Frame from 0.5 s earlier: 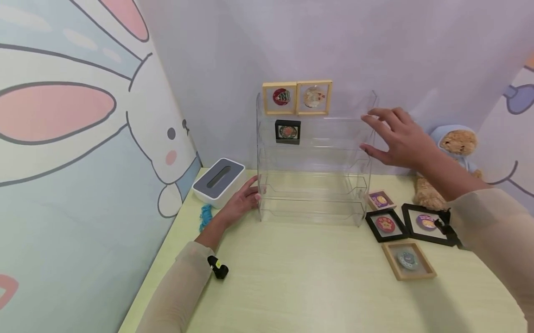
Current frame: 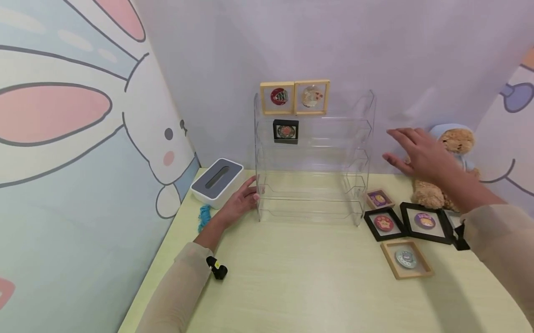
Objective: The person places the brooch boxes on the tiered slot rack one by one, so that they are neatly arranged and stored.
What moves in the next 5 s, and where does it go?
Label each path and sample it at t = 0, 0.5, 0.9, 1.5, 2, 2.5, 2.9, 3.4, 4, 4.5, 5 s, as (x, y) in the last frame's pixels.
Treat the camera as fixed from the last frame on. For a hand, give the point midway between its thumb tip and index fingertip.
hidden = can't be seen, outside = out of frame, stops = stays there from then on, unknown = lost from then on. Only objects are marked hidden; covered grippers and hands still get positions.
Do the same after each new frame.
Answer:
small pink brooch box with purple badge: (379, 199) (379, 199) (379, 199) (379, 196) (383, 180) (398, 162) (386, 149) (341, 132) (322, 123) (314, 127) (314, 128)
right hand: (389, 144) (391, 192) (390, 200) (387, 197) (391, 184) (411, 163) (398, 151) (350, 131) (329, 121) (322, 125) (322, 126)

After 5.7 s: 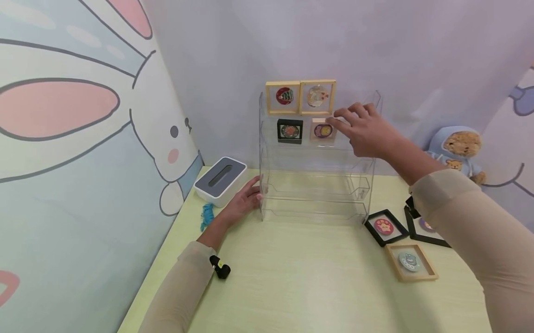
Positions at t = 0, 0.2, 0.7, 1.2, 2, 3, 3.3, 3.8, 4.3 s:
right hand: (341, 125) (342, 126) (355, 130) (387, 157) (425, 211) (441, 240) (427, 252) (420, 263) (422, 266)

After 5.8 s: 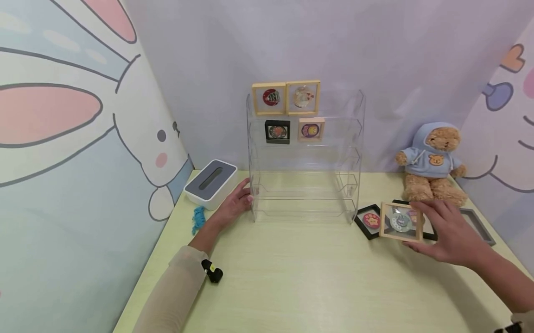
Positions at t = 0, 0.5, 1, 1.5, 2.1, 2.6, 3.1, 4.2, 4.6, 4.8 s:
wood-colored brooch box with pale green badge: (401, 222) (398, 202) (385, 178) (354, 156) (316, 146) (293, 149) (282, 151) stops
right hand: (415, 227) (414, 207) (400, 181) (367, 157) (325, 147) (300, 150) (288, 150) (296, 149) (300, 147) (305, 146)

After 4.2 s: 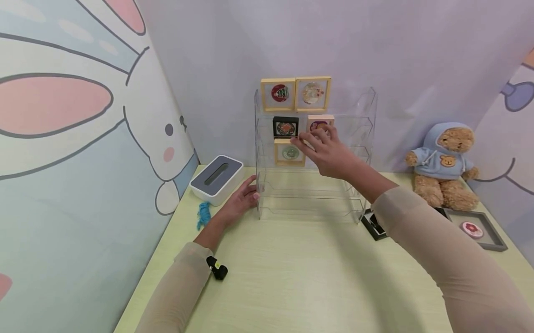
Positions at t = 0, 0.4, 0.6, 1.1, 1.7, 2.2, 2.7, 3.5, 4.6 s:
black brooch box with red star badge: (375, 226) (375, 226) (375, 226) (375, 226) (375, 226) (375, 226) (375, 226) (382, 222) (414, 195)
right hand: (305, 147) (308, 145) (313, 144) (329, 149) (380, 162) (403, 185) (399, 214) (392, 223) (421, 195)

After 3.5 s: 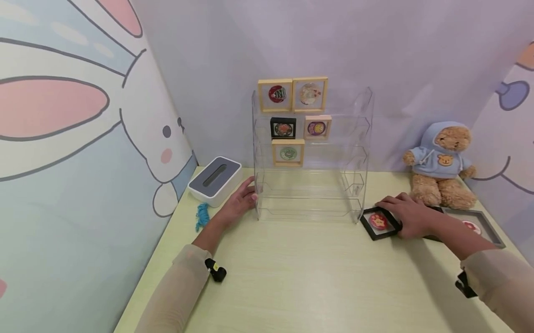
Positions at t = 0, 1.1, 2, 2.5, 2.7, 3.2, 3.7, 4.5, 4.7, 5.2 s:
black brooch box with red star badge: (380, 222) (407, 193) (382, 154) (365, 142) (358, 138) (337, 136) (321, 145) (320, 150) (320, 150) (331, 154)
right hand: (390, 222) (418, 194) (398, 156) (380, 143) (372, 138) (351, 136) (334, 144) (333, 150) stops

